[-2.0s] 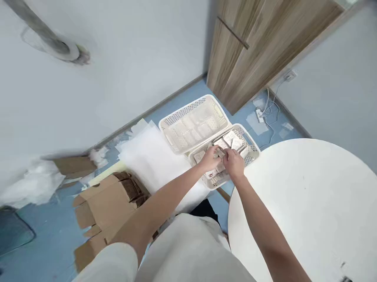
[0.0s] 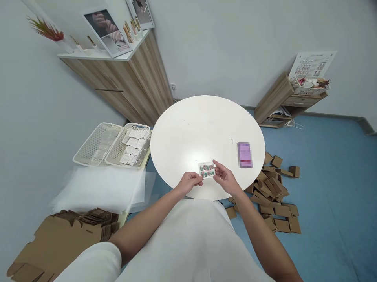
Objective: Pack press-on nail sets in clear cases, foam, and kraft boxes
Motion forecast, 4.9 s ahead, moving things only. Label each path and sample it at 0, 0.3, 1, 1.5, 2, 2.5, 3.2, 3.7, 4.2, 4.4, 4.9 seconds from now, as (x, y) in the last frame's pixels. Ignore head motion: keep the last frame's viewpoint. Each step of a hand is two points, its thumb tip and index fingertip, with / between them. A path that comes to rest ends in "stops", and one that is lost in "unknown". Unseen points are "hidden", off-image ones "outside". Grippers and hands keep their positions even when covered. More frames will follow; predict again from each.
white card of press-on nails: (207, 170) (208, 171) (178, 163) (164, 161) (163, 161) (162, 156) (162, 151) stops
left hand: (203, 177)/(202, 184) (207, 179)/(206, 182) (171, 170)/(170, 155) (157, 169)/(160, 160) (159, 170)/(159, 158) (158, 166)/(159, 154) (159, 164)/(157, 152) (163, 178)/(162, 168) (155, 187)/(157, 179) (137, 193)/(140, 185) (108, 192)/(111, 185)
right hand: (214, 177)/(213, 161) (214, 177)/(213, 161) (182, 171)/(184, 156) (166, 168)/(169, 156) (165, 168)/(169, 156) (160, 165)/(167, 154) (159, 165)/(168, 153) (169, 177)/(173, 169) (165, 185)/(165, 180) (145, 187)/(147, 182) (117, 187)/(121, 182)

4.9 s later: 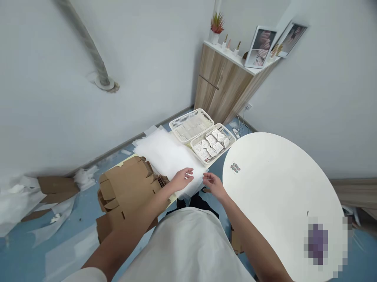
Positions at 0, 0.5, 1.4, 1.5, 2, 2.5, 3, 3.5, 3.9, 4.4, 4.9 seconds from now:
clear hinged plastic case: hidden hidden (194, 133) (193, 130) (192, 134) (213, 180) (260, 226) (282, 233) (282, 231) (290, 237) (296, 240)
left hand: (193, 176)/(193, 170) (189, 141)/(188, 138) unknown
right hand: (203, 179)/(203, 174) (198, 138)/(197, 133) (196, 135)/(196, 130) (196, 134)/(196, 130) (195, 134)/(195, 128) (224, 184)/(222, 175) (279, 230)/(272, 218) (295, 248)/(287, 241) (288, 249)/(288, 234) (292, 256)/(297, 241) (302, 260)/(305, 245)

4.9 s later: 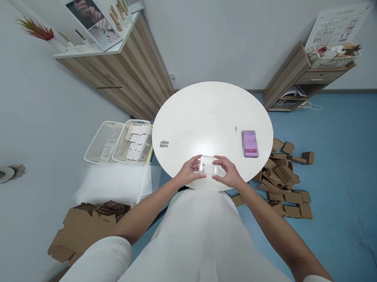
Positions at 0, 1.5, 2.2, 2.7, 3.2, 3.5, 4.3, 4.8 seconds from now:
clear hinged plastic case: (208, 165) (207, 163) (207, 156) (207, 153) stops
left hand: (206, 177)/(203, 156) (205, 170)/(202, 161) (203, 170)/(203, 162) (202, 168)/(199, 159) (173, 165)/(173, 160) (161, 156)/(161, 150) (161, 149)/(163, 140) (159, 150)/(162, 139)
right hand: (214, 177)/(214, 164) (212, 169)/(213, 160) (211, 167)/(213, 160) (212, 165)/(213, 159) (192, 164)/(192, 162) (176, 161)/(177, 158) (169, 149)/(172, 141) (165, 150)/(170, 142)

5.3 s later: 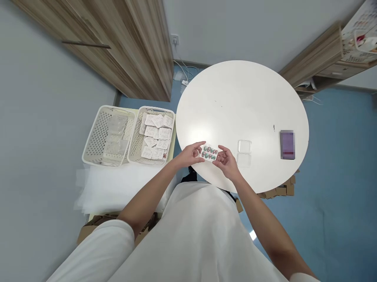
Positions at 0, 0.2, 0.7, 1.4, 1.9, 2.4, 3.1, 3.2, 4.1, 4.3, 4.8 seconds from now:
white card of press-on nails: (210, 153) (220, 154) (244, 171) (242, 160) (242, 160) (242, 160) (245, 163) (247, 164) (256, 182) (258, 181) (262, 178)
clear hinged plastic case: (244, 154) (244, 154) (244, 154) (244, 154) (244, 154) (244, 154) (247, 158) (248, 159) (258, 180) (259, 181) (263, 179)
left hand: (205, 161)/(206, 143) (217, 166)/(212, 147) (240, 179)/(239, 160) (240, 167)/(239, 154) (238, 168)/(239, 155) (237, 166)/(232, 155) (241, 164)/(237, 158) (241, 164)/(237, 159) (251, 180)/(247, 172) (254, 180)/(249, 172) (258, 180)/(251, 170)
right hand: (214, 163)/(219, 147) (229, 163)/(229, 149) (250, 179)/(249, 161) (247, 166)/(246, 154) (247, 167)/(246, 155) (251, 169)/(252, 153) (256, 167)/(252, 156) (257, 167)/(252, 157) (268, 176)/(262, 170) (271, 176)/(264, 171) (278, 182)/(268, 167)

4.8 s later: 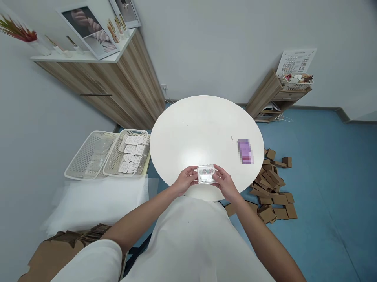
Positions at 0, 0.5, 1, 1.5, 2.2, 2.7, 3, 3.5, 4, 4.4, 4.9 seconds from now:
white card of press-on nails: (206, 174) (209, 174) (186, 176) (158, 175) (157, 158) (161, 150) stops
clear hinged plastic case: (206, 174) (209, 174) (186, 176) (158, 175) (157, 158) (161, 150) stops
left hand: (200, 174)/(200, 169) (204, 180)/(204, 187) (181, 183)/(182, 188) (153, 184)/(153, 173) (154, 167)/(152, 157) (158, 160)/(156, 151) (157, 162)/(154, 152) (131, 198)/(130, 183) (105, 242)/(105, 227) (101, 238)/(103, 224) (108, 211)/(108, 204)
right hand: (215, 174)/(213, 165) (214, 177)/(216, 166) (191, 180)/(193, 166) (162, 181)/(168, 171) (160, 165)/(165, 156) (165, 156)/(167, 148) (164, 158)/(168, 147) (150, 172)/(152, 160) (129, 214)/(121, 208) (132, 215)/(127, 210) (118, 202)/(117, 195)

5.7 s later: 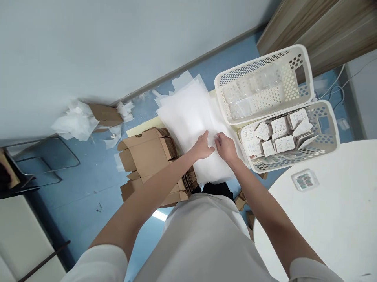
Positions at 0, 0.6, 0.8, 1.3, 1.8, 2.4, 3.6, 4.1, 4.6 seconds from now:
thin white foam sheet: (197, 129) (202, 144) (212, 159) (289, 250) (322, 278) (308, 242) (309, 238) stops
left hand: (213, 149)/(208, 132) (207, 169)/(199, 146) (208, 179)/(195, 153) (274, 225)/(270, 192) (344, 269)/(339, 231) (294, 238)/(306, 221) (284, 232)/(299, 222) (297, 194)/(296, 172) (292, 180)/(296, 167)
right hand: (217, 140)/(214, 138) (221, 148)/(218, 144) (239, 180)/(233, 170) outside outside (309, 263)/(317, 255) (291, 254)/(306, 249) (299, 216)/(304, 205) (305, 194)/(307, 185)

